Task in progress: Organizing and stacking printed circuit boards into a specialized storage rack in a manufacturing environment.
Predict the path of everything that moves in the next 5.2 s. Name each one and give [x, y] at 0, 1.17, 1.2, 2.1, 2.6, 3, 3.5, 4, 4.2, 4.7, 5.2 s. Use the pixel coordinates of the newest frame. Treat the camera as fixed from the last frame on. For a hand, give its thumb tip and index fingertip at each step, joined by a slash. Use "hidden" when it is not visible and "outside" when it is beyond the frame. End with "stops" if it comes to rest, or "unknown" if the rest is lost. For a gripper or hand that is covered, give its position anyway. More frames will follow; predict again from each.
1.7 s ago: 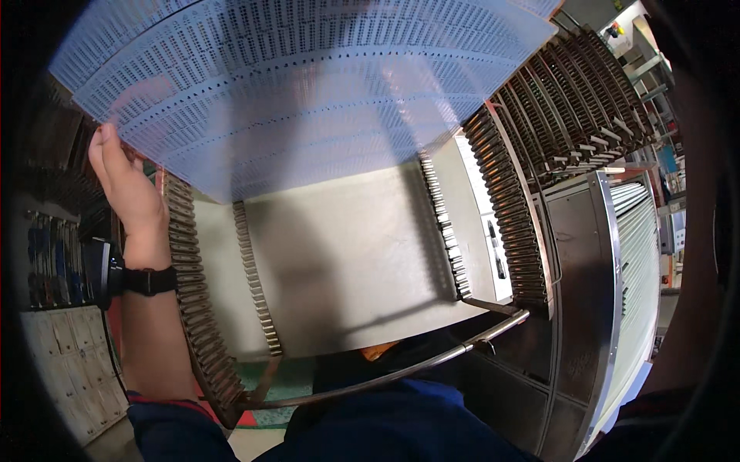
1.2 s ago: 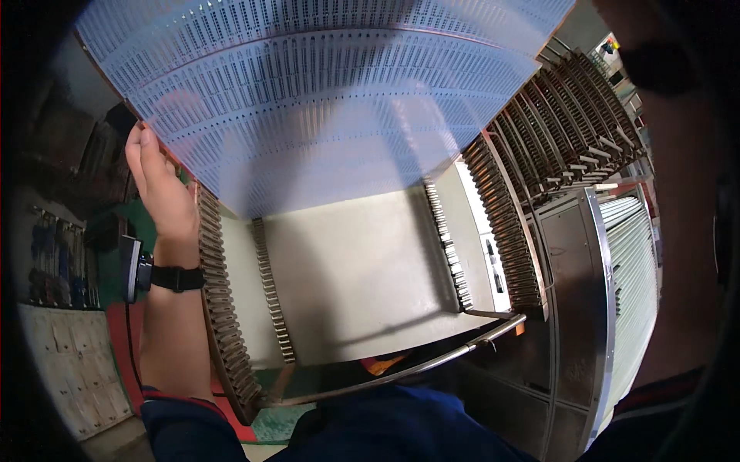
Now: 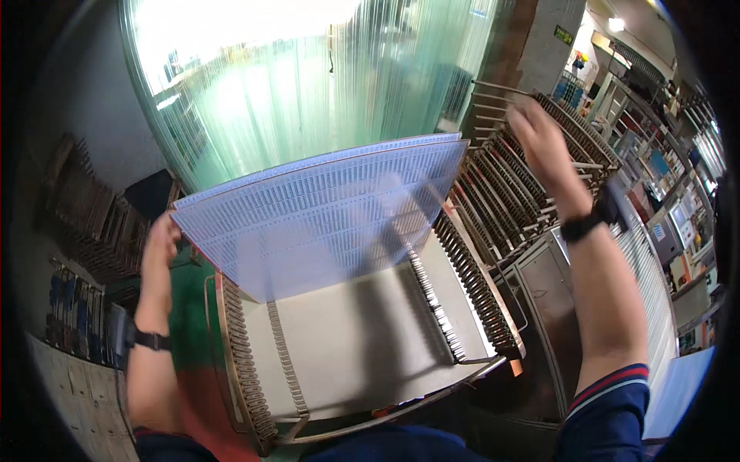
slotted metal board rack: [353, 318] [322, 280] [315, 284] [333, 279] [339, 278] [328, 284] [324, 283] [312, 281] [313, 283] [312, 280] [305, 292]
left hand: [164, 225]/[177, 213] [167, 279]/[144, 269] [173, 278]/[144, 268] [149, 277]/[156, 250] [145, 283]/[149, 256] [142, 288]/[144, 260] [147, 293]/[143, 262] [140, 291]/[142, 261] [145, 293]/[143, 262] [143, 292]/[144, 261] [135, 301]/[133, 266]
right hand: [510, 114]/[508, 102] [478, 206]/[460, 184] [471, 220]/[456, 206] [462, 215]/[458, 198] [457, 224]/[459, 210] [462, 219]/[463, 197] [467, 222]/[460, 206] [469, 212]/[461, 201] [457, 223]/[455, 207] [448, 211]/[447, 203] [575, 188]/[568, 172]

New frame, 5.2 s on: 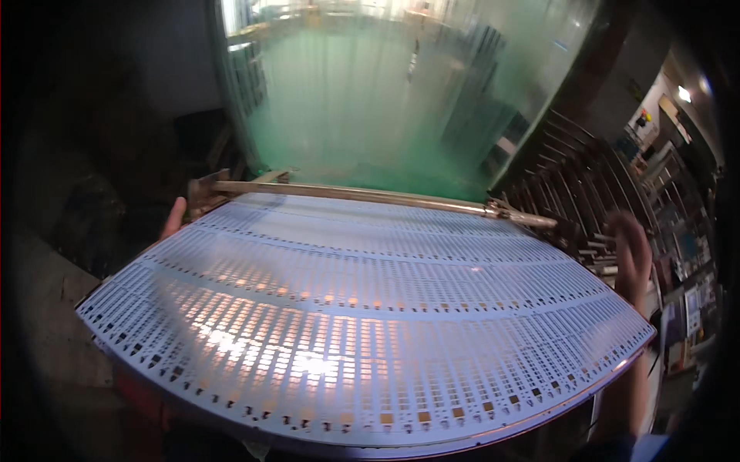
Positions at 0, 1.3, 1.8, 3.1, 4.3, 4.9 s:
slotted metal board rack: [364, 254] [380, 280] [352, 253] [373, 266] [397, 261] [413, 275]
black pen: hidden [524, 342] [524, 342] [518, 270] [511, 330] hidden
left hand: [176, 223]/[181, 189] [212, 248]/[191, 221] [233, 207]/[226, 196] [350, 362]/[347, 348] [362, 354]/[364, 338] [372, 338]/[361, 316]
right hand: [619, 233]/[616, 216] [543, 328]/[546, 318] [498, 353]/[497, 334] [501, 273]/[502, 272] [490, 355]/[507, 329] unknown

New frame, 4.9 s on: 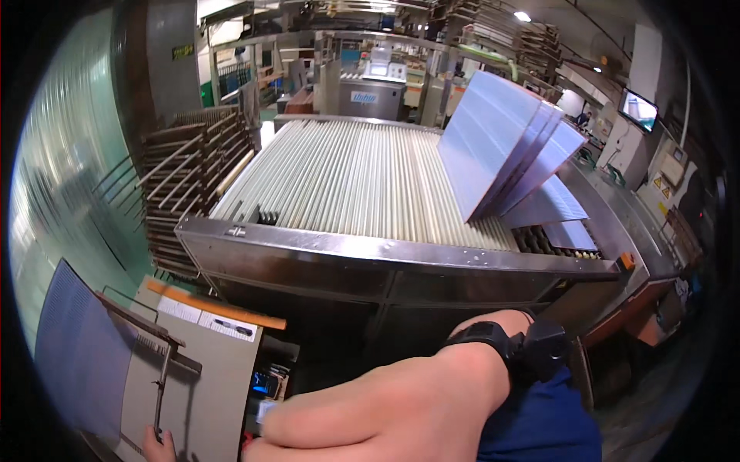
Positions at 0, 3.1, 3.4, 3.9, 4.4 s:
slotted metal board rack: [127, 387] [173, 429] stops
blue printed circuit board: [486, 144] [59, 289] hidden [47, 357] [47, 360]

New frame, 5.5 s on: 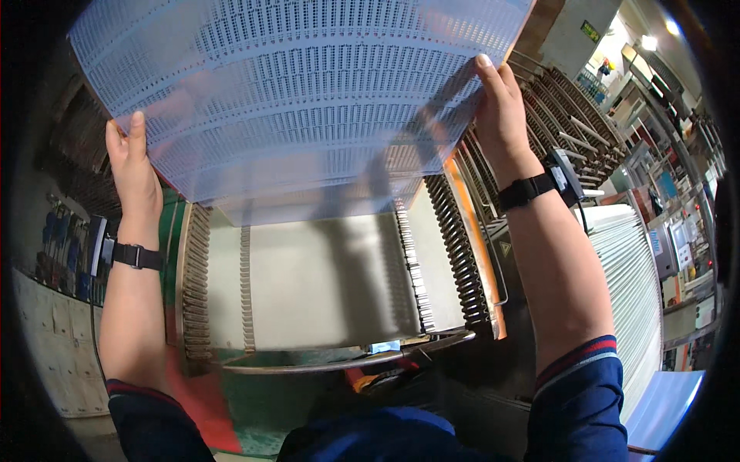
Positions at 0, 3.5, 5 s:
blue printed circuit board: [306, 87] [285, 231] [285, 231]
blue printed circuit board: hidden [307, 11] [273, 103]
left hand: [139, 113]/[134, 102] [66, 80]/[90, 51] [142, 132]/[139, 117]
right hand: [484, 58]/[473, 54] [668, 152]/[661, 128] [496, 93]/[485, 88]

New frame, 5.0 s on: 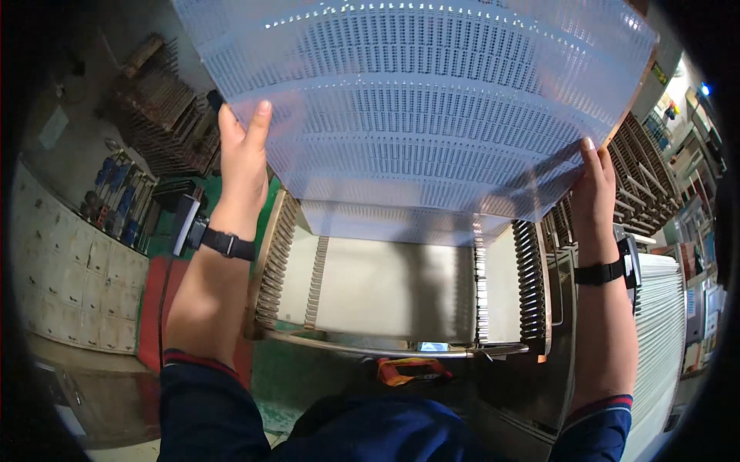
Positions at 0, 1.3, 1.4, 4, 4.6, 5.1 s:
blue printed circuit board: [422, 110] [401, 232] stops
blue printed circuit board: hidden hidden hidden [571, 134] [415, 79] [438, 106]

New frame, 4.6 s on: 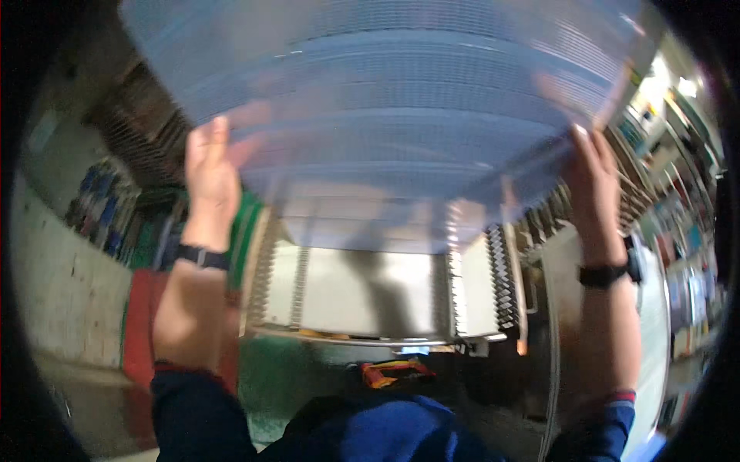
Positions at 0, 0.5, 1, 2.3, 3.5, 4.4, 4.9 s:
slotted metal board rack: [379, 277] [379, 277] [379, 277] [379, 277] [348, 222] [352, 232] [359, 228]
blue printed circuit board: [387, 98] [407, 122] [388, 136] [413, 191] stops
left hand: [218, 120]/[227, 114] [220, 135]/[225, 127] [247, 157]/[233, 137] [383, 348]/[384, 322] [309, 312]/[284, 289] [306, 318]/[286, 297] [319, 317]/[297, 294]
right hand: [576, 131]/[564, 122] [553, 150]/[545, 137] [541, 170]/[535, 157] [542, 254]/[542, 255] [440, 271]/[440, 272] [426, 241]/[425, 242] [430, 236]/[431, 236]

